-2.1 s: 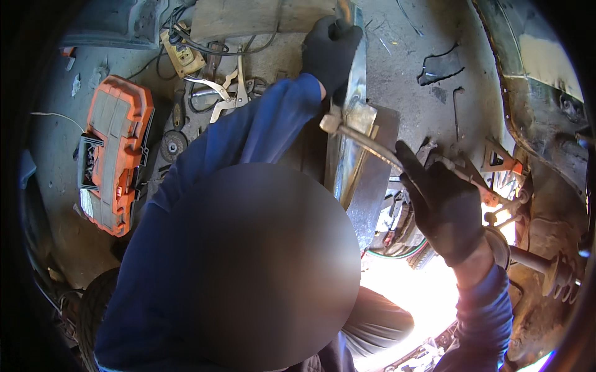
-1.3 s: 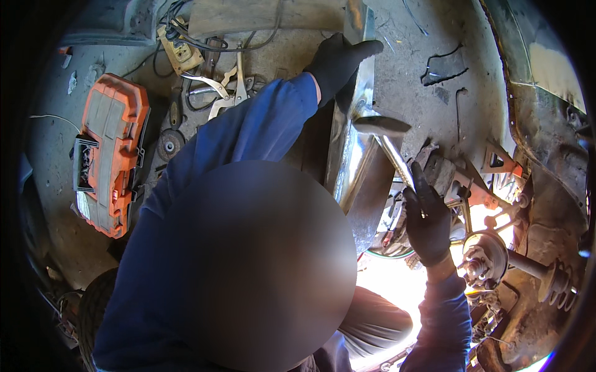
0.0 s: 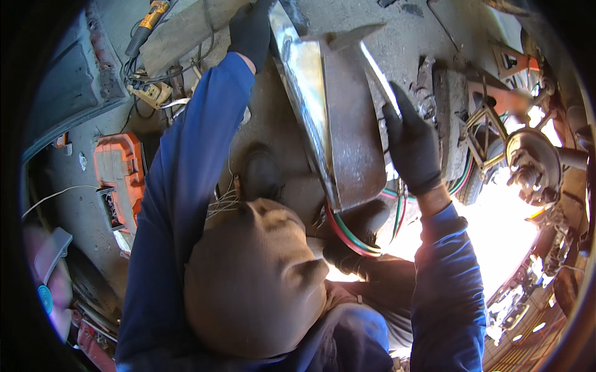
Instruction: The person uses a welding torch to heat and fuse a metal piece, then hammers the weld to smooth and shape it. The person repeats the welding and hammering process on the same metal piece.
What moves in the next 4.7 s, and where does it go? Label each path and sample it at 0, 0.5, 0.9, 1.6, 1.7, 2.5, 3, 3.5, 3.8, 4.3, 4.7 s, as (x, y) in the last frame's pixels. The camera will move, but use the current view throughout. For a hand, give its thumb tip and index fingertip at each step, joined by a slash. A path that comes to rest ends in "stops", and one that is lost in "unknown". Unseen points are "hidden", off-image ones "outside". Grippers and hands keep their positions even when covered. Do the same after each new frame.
tapered shiny sheet metal piece: (303, 79) (279, 53) (308, 54) (316, 54) (316, 55) (317, 55) (317, 55) (314, 54) (316, 68) (313, 69) (308, 70)
steel-handled hammer: (375, 70) (414, 179) (383, 155) (369, 158) (385, 185) (366, 126) (369, 116) (353, 84) (352, 68) (356, 74) (345, 74)
left hand: outside/(278, 1) outside outside outside outside outside outside outside outside stops
right hand: (388, 110)/(396, 85) (413, 216)/(419, 200) (401, 189)/(401, 152) (394, 188)/(389, 159) (395, 190)/(389, 162) (391, 168)/(390, 134) (400, 157)/(393, 125) (389, 132)/(383, 96) (387, 120)/(383, 81) (381, 115)/(377, 78) (377, 121)/(376, 86)

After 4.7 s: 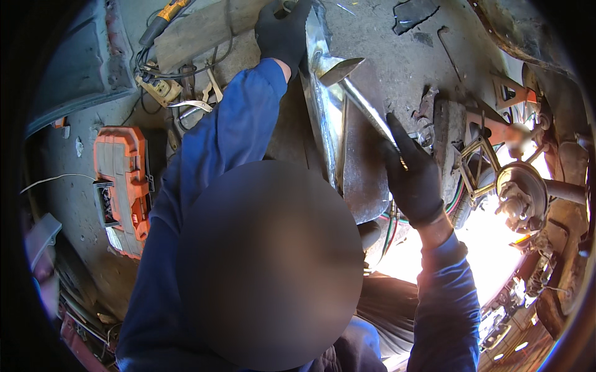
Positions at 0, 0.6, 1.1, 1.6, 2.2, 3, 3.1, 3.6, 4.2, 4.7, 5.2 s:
tapered shiny sheet metal piece: (323, 91) (323, 94) (303, 106) (281, 97) (279, 45) hidden hidden hidden hidden outside outside
steel-handled hammer: (362, 102) (360, 93) (388, 158) (388, 200) stops
wire brush with red grip: hidden hidden hidden (429, 189) (414, 182) (452, 129) (452, 103) (456, 116) (413, 144) (374, 120) (372, 113)
left hand: (305, 2)/(298, 9) (303, 2)/(294, 5) (281, 27)/(273, 22) (269, 32)/(287, 31) (254, 8)/outside unknown
right hand: (386, 150)/(390, 118) (385, 144)/(388, 111) (379, 202)/(394, 178) (416, 205)/(416, 200) (414, 187)/(415, 190) (432, 163)/(432, 148) (434, 148)/(432, 128) (436, 161)/(429, 139) (415, 190)/(385, 175) (378, 159)/(362, 169) (381, 151)/(365, 162)

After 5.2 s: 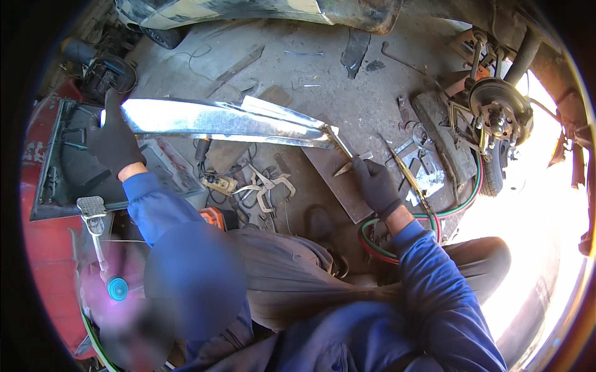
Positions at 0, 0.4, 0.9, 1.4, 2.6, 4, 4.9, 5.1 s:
tapered shiny sheet metal piece: (223, 121) (227, 125) (228, 128) (219, 132) (232, 135) (261, 107) (308, 165) (313, 166)
steel-handled hammer: (356, 170) (356, 170) (356, 170) (356, 170) (356, 170) (356, 170) (399, 179) (382, 172)
wire brush with red grip: (339, 142) (324, 136) (289, 133) (237, 127) (440, 155) (415, 179) hidden hidden
left hand: (114, 94)/(108, 111) (111, 113)/(109, 109) (108, 129)/(105, 125) (103, 143)/(99, 130) (104, 138)/(108, 134) (101, 134)/(108, 122) (264, 217)/(259, 209) (281, 222)/(273, 210)
right hand: (355, 161)/(358, 175) (338, 148)/(339, 159) (314, 159)/(310, 153) (286, 165)/(279, 154) (444, 172)/(442, 183) (413, 201)/(423, 190) (408, 202)/(413, 195) (398, 181)/(399, 170)

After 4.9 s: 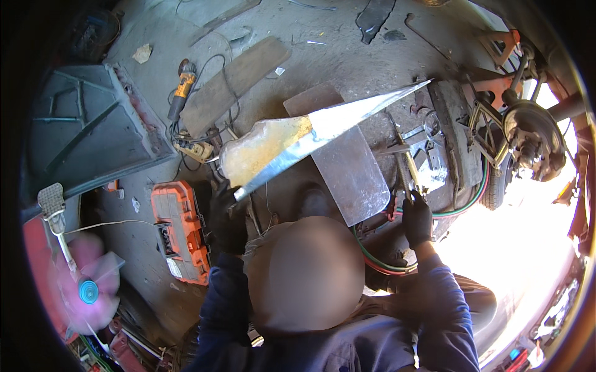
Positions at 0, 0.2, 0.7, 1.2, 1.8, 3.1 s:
steel-handled hammer: (402, 171) (388, 165) stops
left hand: (241, 200)/(235, 189) (260, 207)/(252, 193) (260, 204)/(226, 186) (254, 207)/(228, 188) (248, 178)/(236, 162) (183, 154)/(182, 149)
right hand: (407, 199)/(413, 191) (405, 180)/(409, 168) (312, 212)/(302, 186) (336, 217)/(333, 197) (354, 224)/(349, 205) (384, 212)/(395, 187)

